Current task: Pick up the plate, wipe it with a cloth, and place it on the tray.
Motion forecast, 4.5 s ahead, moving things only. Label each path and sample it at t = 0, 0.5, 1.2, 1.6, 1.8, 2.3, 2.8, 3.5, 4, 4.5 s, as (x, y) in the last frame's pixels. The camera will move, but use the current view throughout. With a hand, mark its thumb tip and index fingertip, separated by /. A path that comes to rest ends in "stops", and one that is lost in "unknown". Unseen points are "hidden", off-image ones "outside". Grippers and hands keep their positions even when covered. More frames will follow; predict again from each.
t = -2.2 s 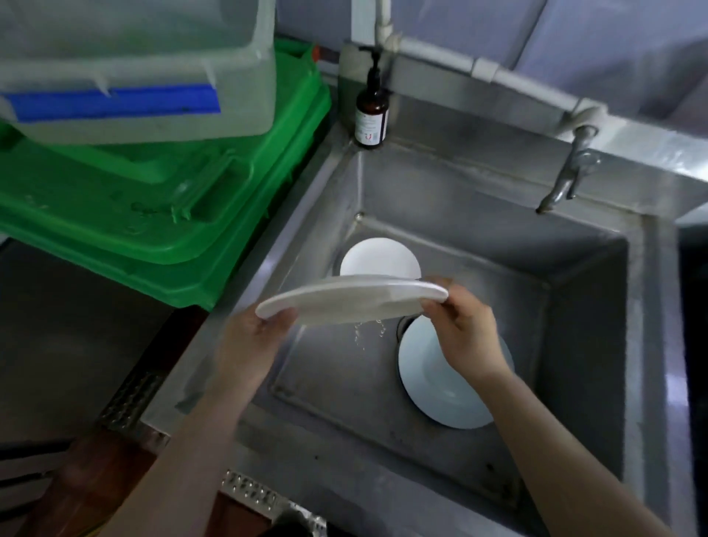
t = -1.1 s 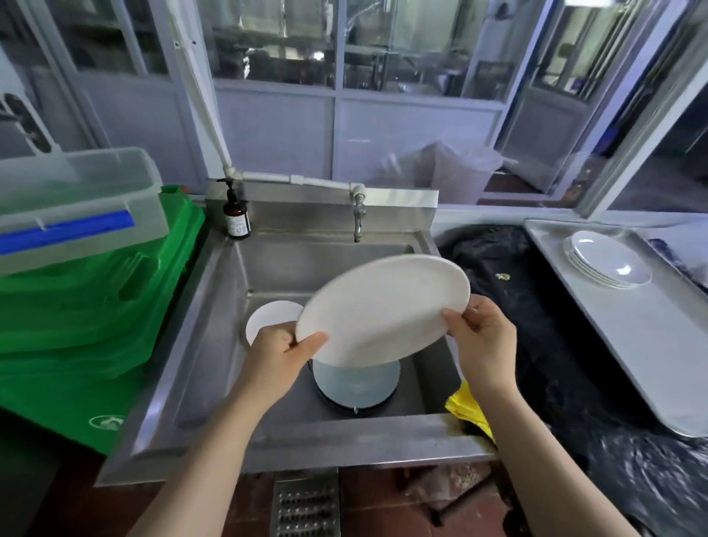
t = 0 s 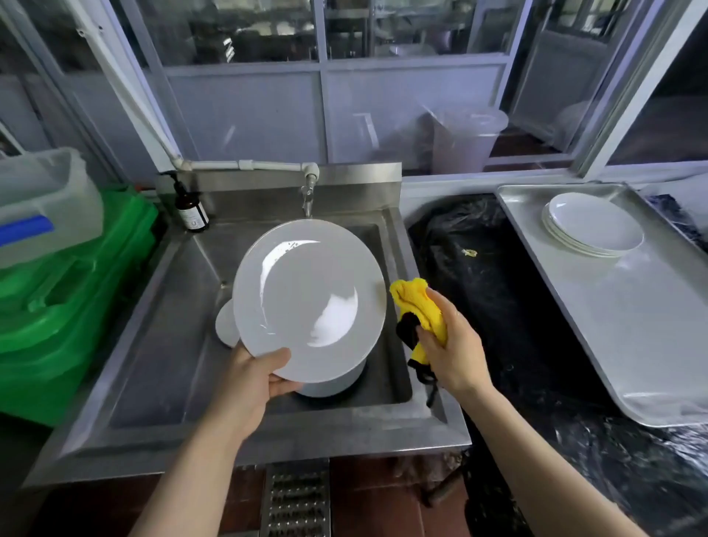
white plate: (310, 300) (214, 157) (130, 48) (110, 47) (139, 78) (168, 104) (68, 86) (60, 108) (123, 127) (169, 155)
yellow and black cloth: (418, 316) (301, 102) (224, 7) (160, 133) (195, 10) (65, 24) (76, 153) (124, 184) (194, 102) (203, 158)
left hand: (288, 349)/(282, 319) (199, 232)/(188, 192) (129, 140)/(110, 93) (40, 90)/(120, 85) (131, 136)/(131, 110) (147, 167)/(167, 129) (83, 208)/(111, 148) (16, 159)/(99, 140) (120, 194)/(120, 166) (152, 228)/(151, 168)
right hand: (420, 328)/(428, 286) (336, 154)/(282, 113) (266, 64)/(216, 21) (169, 160)/(119, 152) (240, 72)/(181, 22) (120, 96)/(26, 7) (100, 176)/(53, 182) (155, 214)/(83, 200) (219, 132)/(165, 51) (158, 111)/(174, 94)

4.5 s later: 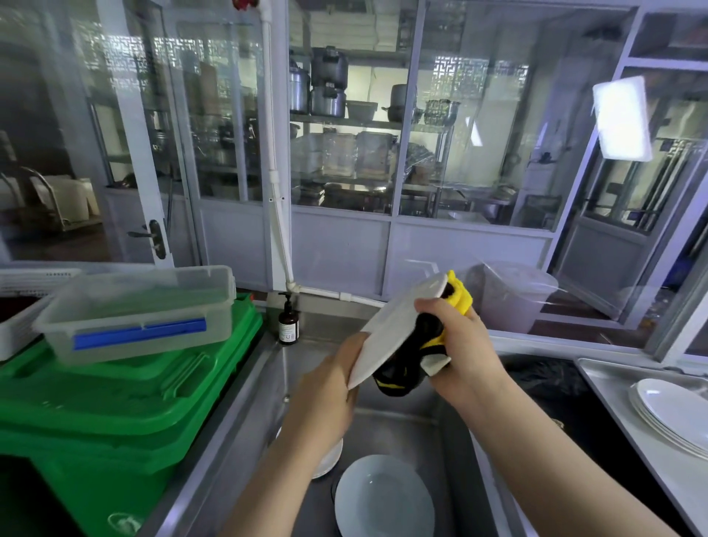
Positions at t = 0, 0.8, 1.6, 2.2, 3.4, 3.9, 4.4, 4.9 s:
white plate: (394, 326) (339, 325) (364, 336) (367, 355) (346, 318) (367, 334) (363, 326) (344, 296)
yellow and black cloth: (426, 335) (430, 324) (428, 343) (326, 324) (431, 359) (459, 345) (460, 311) (380, 344)
left hand: (353, 369)/(373, 329) (301, 351)/(308, 325) (356, 390)/(358, 384) (345, 394)/(359, 380) (327, 356)/(321, 321) (288, 333)/(312, 335) (330, 313)/(335, 304) (335, 309)/(351, 305)
right hand: (408, 303)/(415, 293) (425, 326)/(425, 286) (427, 313)/(418, 311) (340, 358)/(307, 332) (436, 316)/(434, 301) (430, 315)/(426, 284) (453, 308)/(454, 288) (395, 373)/(361, 338)

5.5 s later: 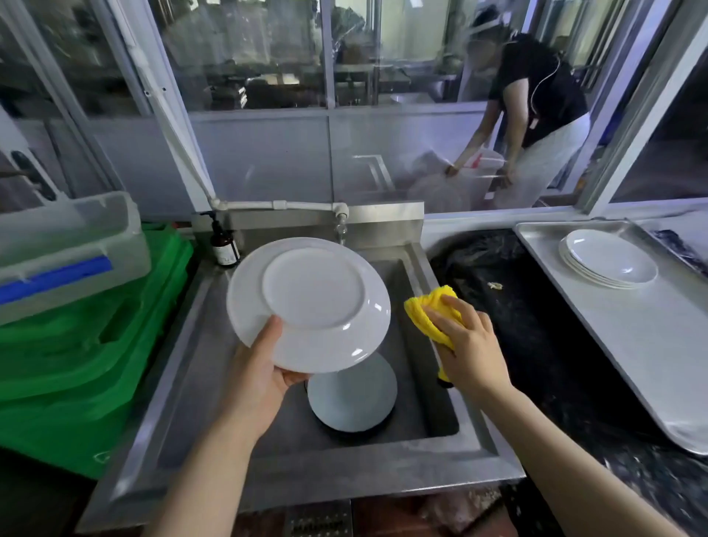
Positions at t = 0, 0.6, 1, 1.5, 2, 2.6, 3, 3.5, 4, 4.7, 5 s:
white plate: (309, 303) (381, 353) (372, 320) (307, 338) (337, 360) (315, 364) (326, 381) (322, 375) (461, 319) (654, 244) (648, 238)
yellow and black cloth: (433, 317) (433, 397) (417, 324) (320, 366) (343, 309) (358, 346) (449, 406) (470, 436) stops
left hand: (280, 314)/(289, 297) (323, 366)/(337, 355) (309, 353)/(306, 347) (287, 352)/(307, 342) (314, 348)/(335, 337) (278, 351)/(299, 341) (287, 365)/(303, 358) (286, 353)/(305, 351) (387, 314)/(406, 312) (478, 262)/(484, 256) (474, 258)/(481, 252)
right hand: (437, 343)/(424, 309) (443, 331)/(406, 334) (387, 330)/(387, 294) (332, 403)/(316, 361) (345, 319)/(338, 287) (376, 367)/(348, 345) (451, 431)/(438, 399) (391, 384)/(383, 374) (499, 368)/(494, 349) (648, 291)/(657, 285) (642, 277)/(650, 274)

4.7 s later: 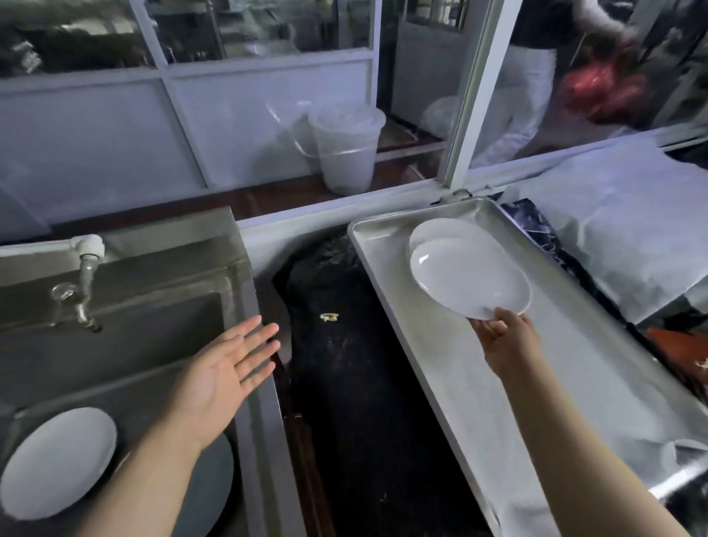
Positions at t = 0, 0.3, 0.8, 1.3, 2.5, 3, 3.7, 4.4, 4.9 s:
white plate: (470, 278) (469, 262) (468, 252) (460, 254) (466, 239) stops
left hand: (244, 337)/(261, 317) (243, 326)/(261, 309) (237, 319)/(255, 300) (239, 328)/(257, 309) outside outside outside outside outside
right hand: (488, 313)/(497, 304) (485, 287)/(494, 282) (484, 276)/(493, 273) (480, 278)/(490, 287) outside outside (27, 514)/(34, 531) (59, 509)/(72, 506) (64, 499)/(63, 501)

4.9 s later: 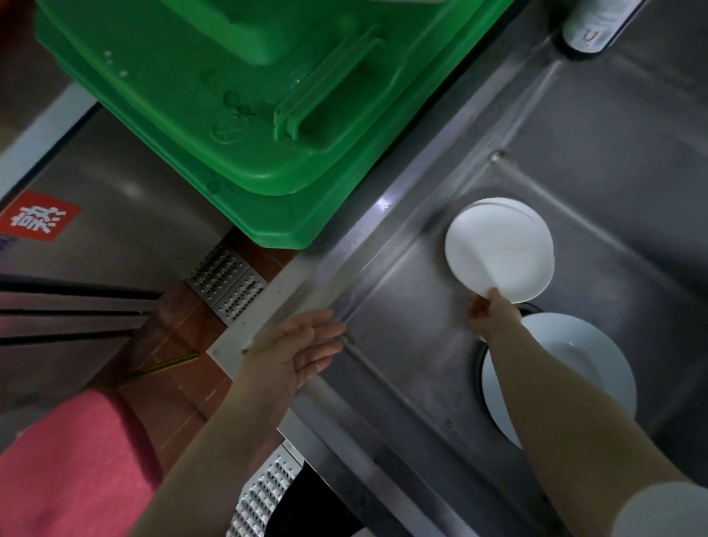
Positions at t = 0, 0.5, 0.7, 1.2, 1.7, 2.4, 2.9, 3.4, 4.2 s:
white plate: (499, 252) (505, 277) (509, 293) (481, 457) outside outside outside outside (432, 390)
yellow and black cloth: outside outside outside outside outside outside outside outside (417, 475)
left hand: (310, 332)/(331, 316) (324, 331)/(346, 317) (322, 331)/(341, 319) (337, 344)/(366, 331) (377, 434)/(415, 437) outside outside outside outside/(351, 403)
right hand: (484, 288)/(483, 290) (532, 340)/(521, 337) (564, 367)/(549, 382) outside outside outside outside outside outside

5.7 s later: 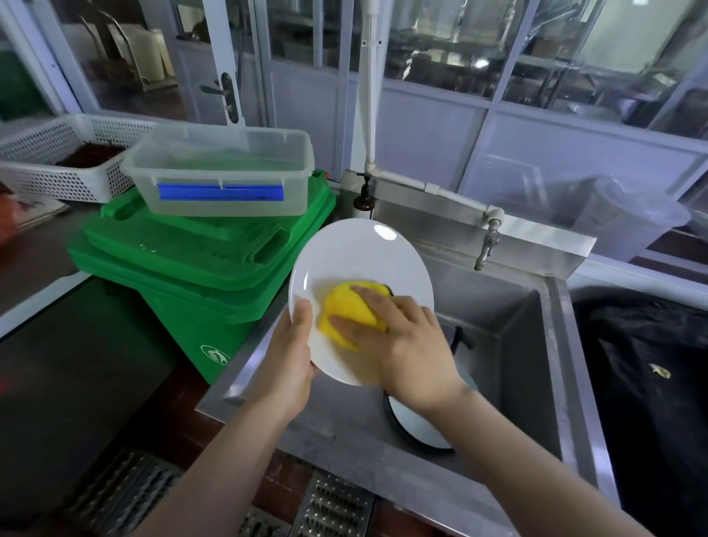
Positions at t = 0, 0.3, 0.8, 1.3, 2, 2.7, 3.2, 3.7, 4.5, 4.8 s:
white plate: (361, 299) (376, 316) (378, 317) (352, 281) (344, 276) (374, 280) (445, 298) (511, 315) (513, 298) (494, 266)
yellow and black cloth: (354, 313) (416, 292) (326, 303) (300, 310) (331, 316) (442, 267) (470, 321) (575, 360) (607, 326) (547, 317)
left hand: (304, 298)/(319, 287) (345, 316)/(349, 303) (342, 349)/(350, 328) (311, 340)/(327, 304) (313, 345)/(326, 290) (342, 346)/(349, 292) (385, 345)/(433, 302) (413, 333)/(399, 293) (460, 307)/(481, 287) (478, 296)/(494, 275)
right hand: (370, 348)/(335, 318) (436, 289)/(419, 243) (343, 330)/(306, 293) (309, 342)/(279, 323) (358, 358)/(308, 329) (444, 296)/(431, 242) (536, 251)/(477, 263) (580, 308)/(564, 287) (606, 308)/(614, 281) (551, 346)/(527, 313)

